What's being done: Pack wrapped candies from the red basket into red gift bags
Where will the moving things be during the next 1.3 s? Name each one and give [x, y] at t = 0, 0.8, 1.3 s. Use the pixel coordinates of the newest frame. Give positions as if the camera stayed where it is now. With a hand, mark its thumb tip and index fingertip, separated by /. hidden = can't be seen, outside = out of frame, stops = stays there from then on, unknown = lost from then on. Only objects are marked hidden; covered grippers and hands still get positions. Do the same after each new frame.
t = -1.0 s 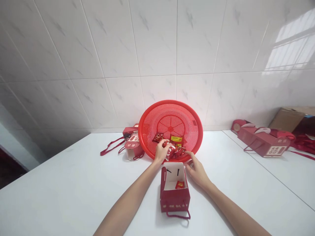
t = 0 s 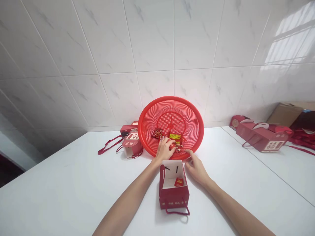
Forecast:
red plastic basket: [171, 128] [175, 127] [185, 127]
left hand: [174, 147]/[176, 142] [164, 136]/[165, 130] [169, 136]/[169, 131]

